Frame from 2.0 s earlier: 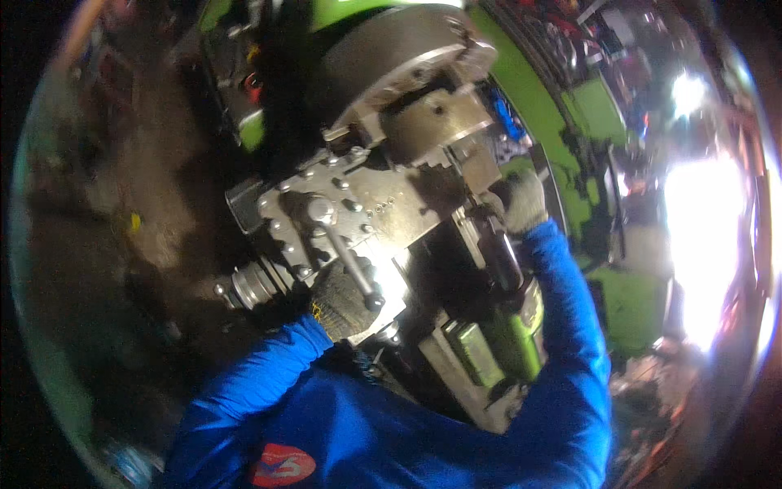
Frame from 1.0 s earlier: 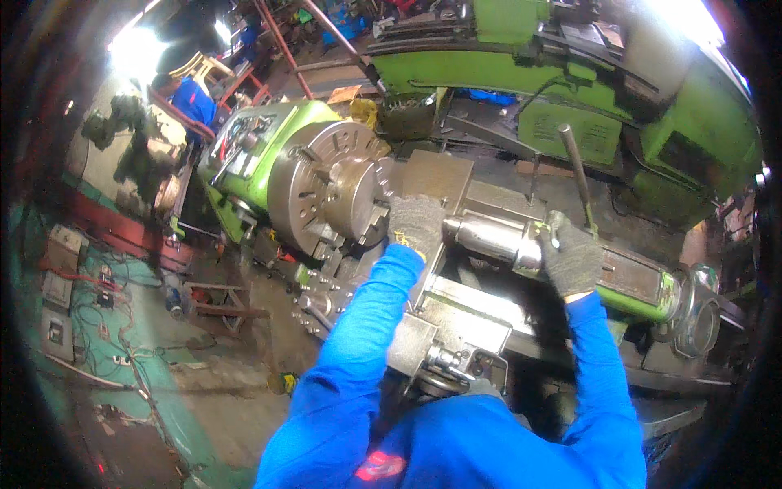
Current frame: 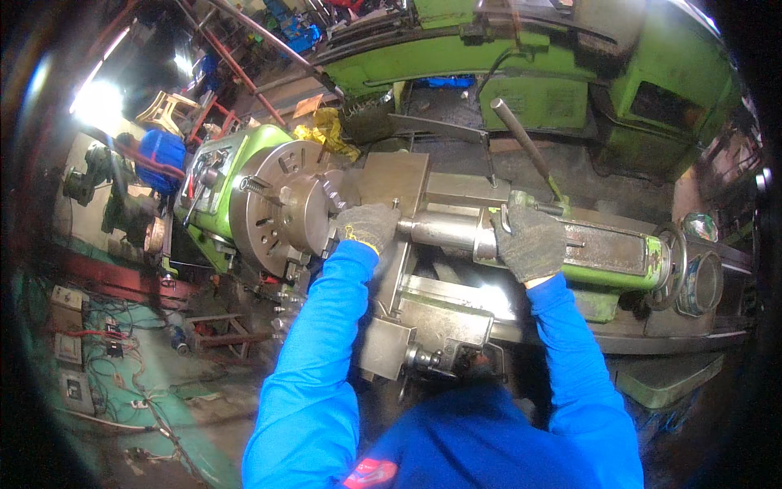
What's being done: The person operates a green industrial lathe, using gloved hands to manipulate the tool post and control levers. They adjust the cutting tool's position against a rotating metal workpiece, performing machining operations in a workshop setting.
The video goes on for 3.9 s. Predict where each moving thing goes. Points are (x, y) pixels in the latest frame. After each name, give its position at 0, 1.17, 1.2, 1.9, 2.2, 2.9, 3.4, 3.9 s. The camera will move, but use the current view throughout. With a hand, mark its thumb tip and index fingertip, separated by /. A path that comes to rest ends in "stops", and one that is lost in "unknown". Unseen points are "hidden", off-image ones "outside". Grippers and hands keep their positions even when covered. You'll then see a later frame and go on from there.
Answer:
left hand: (393, 214)/(382, 218) (398, 293)/(389, 290) (398, 301)/(389, 297) (418, 322)/(415, 307) (415, 322)/(411, 308) (386, 321)/(383, 319) (385, 331)/(378, 328) (384, 340)/(365, 332)
right hand: (501, 217)/(512, 207) (422, 218)/(439, 209) (414, 214)/(429, 205) (419, 211)/(419, 190) (407, 213)/(415, 195) (418, 209)/(410, 198) (389, 200)/(391, 189) (343, 301)/(357, 289)

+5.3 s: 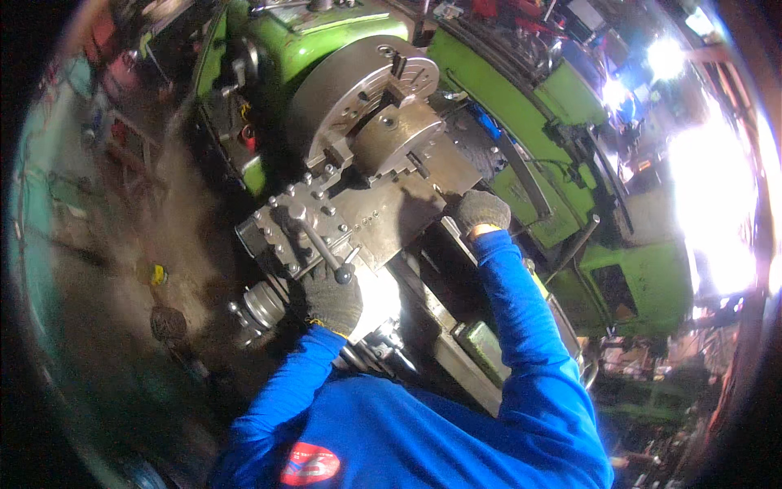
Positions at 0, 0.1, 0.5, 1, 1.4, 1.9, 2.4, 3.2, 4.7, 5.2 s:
small hex key: hidden hidden (464, 189) (426, 229) (396, 210) (394, 213) (392, 213) hidden hidden hidden
left hand: (351, 277)/(346, 272) (352, 277)/(347, 273) (351, 277)/(347, 272) (347, 277)/(342, 273) (339, 275)/(334, 272) (337, 275)/(332, 272) (335, 276)/(330, 272) (343, 275)/(339, 267) (343, 307)/(350, 294) (369, 290)/(365, 276)
right hand: (461, 205)/(467, 207) (461, 206)/(467, 207) (458, 204)/(461, 192) (444, 230)/(428, 224) (395, 214)/(388, 206) (392, 225)/(393, 218) (391, 217)/(386, 217) (440, 278)/(432, 278) (390, 331)/(392, 305) (447, 261)/(452, 253)

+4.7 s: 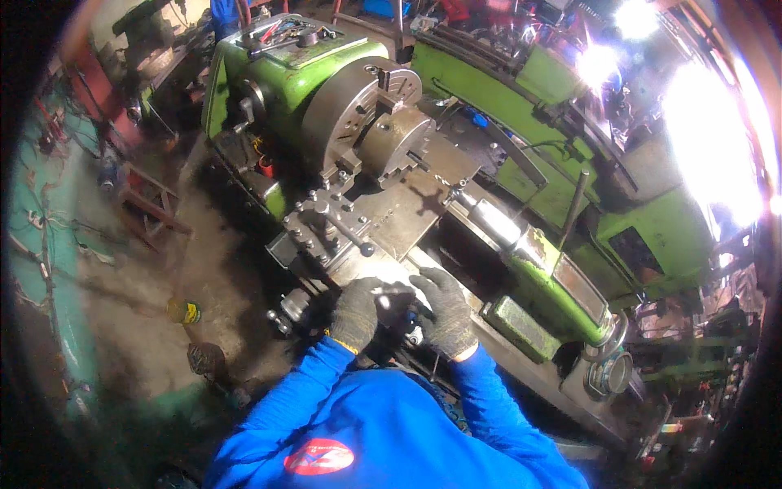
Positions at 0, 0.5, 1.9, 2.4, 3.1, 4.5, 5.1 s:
long steel hex key: hidden hidden (525, 191) hidden hidden (494, 129) hidden
left hand: (373, 295)/(379, 282) (395, 278)/(390, 265) (394, 274)/(387, 280) (388, 287)/(386, 286) (394, 284)/(390, 285) (387, 280)/(386, 287) (391, 275)/(384, 276)
right hand: (418, 305)/(416, 279) (459, 235)/(463, 230) (465, 181)/(477, 177) (471, 163)/(475, 158) (473, 181)/(473, 177) (456, 164)/(467, 155) (477, 195)/(477, 183)

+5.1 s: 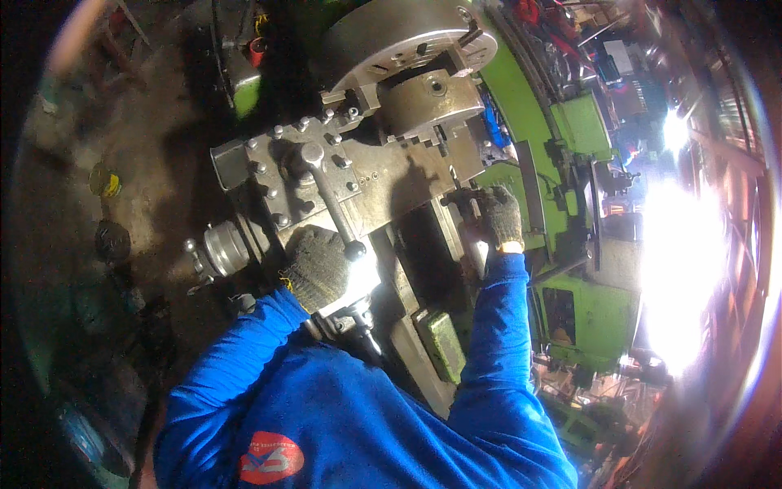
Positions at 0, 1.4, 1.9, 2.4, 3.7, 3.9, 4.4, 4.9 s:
left hand: (348, 255)/(340, 252) (330, 256)/(330, 238) (316, 264)/(316, 246) (289, 245)/(264, 241) (334, 235)/(327, 226) (326, 247)/(319, 230) (298, 264)/(306, 251) (354, 251)/(352, 229)
right hand: (473, 205)/(479, 191) (512, 157)/(503, 163) (315, 248)/(323, 231) (463, 187)/(468, 197) (469, 195)/(471, 191) (474, 200)/(480, 192) (338, 271)/(342, 240) (469, 214)/(465, 205)

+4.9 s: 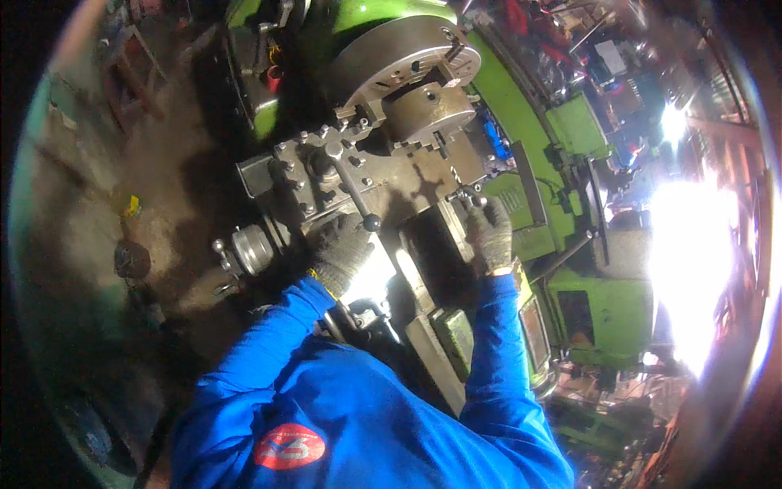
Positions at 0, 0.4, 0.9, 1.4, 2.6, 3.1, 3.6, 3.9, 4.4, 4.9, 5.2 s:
long steel hex key: hidden hidden hidden (527, 166) (406, 287) (356, 198) (365, 174) (365, 171) (347, 223) (361, 179) (357, 177)
left hand: (369, 247)/(367, 227) (366, 250)/(364, 235) (364, 253)/(364, 246) (358, 247)/(354, 249) (359, 254)/(355, 251) (346, 246)/(338, 243) (348, 254)/(343, 239) (332, 254)/(324, 228) (342, 259)/(332, 231) (332, 256)/(323, 230) (325, 256)/(321, 230)
right hand: (470, 205)/(466, 199) (483, 197)/(488, 187) (476, 190)/(487, 188) (475, 174)/(489, 172) (457, 223)/(450, 216) (393, 193)/(393, 195) (406, 179)/(398, 192) (402, 177)/(399, 181) (399, 183)/(397, 187) (390, 186)/(389, 189) (387, 189)/(385, 192)

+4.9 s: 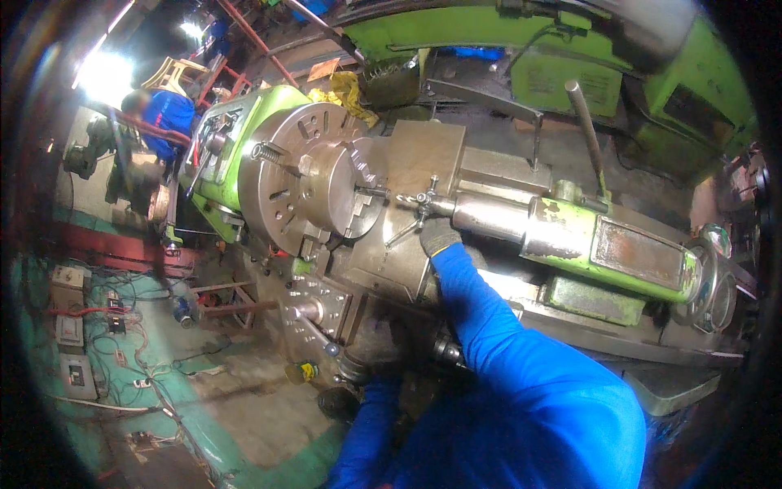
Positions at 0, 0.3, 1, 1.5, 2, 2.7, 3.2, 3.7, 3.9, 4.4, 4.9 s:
long steel hex key: (404, 232) (400, 235) (396, 247) (405, 244) (403, 244) (398, 235) (396, 222) (409, 286) (400, 291) (380, 301) (380, 301)
left hand: (408, 330)/(386, 318) (405, 332)/(386, 318) (398, 332)/(384, 320) (397, 332)/(386, 322) (400, 331)/(391, 324) (396, 330)/(388, 326) (406, 321)/(401, 316) (407, 322)/(399, 309) stops
right hand: (418, 224)/(424, 222) (418, 229)/(423, 227) (410, 233)/(418, 231) (424, 216)/(417, 222) (434, 214)/(421, 212) (416, 214)/(409, 209) (444, 199)/(430, 190) (448, 235)/(433, 246) (404, 286)/(402, 282) (438, 216)/(436, 219) (445, 235)/(436, 227)

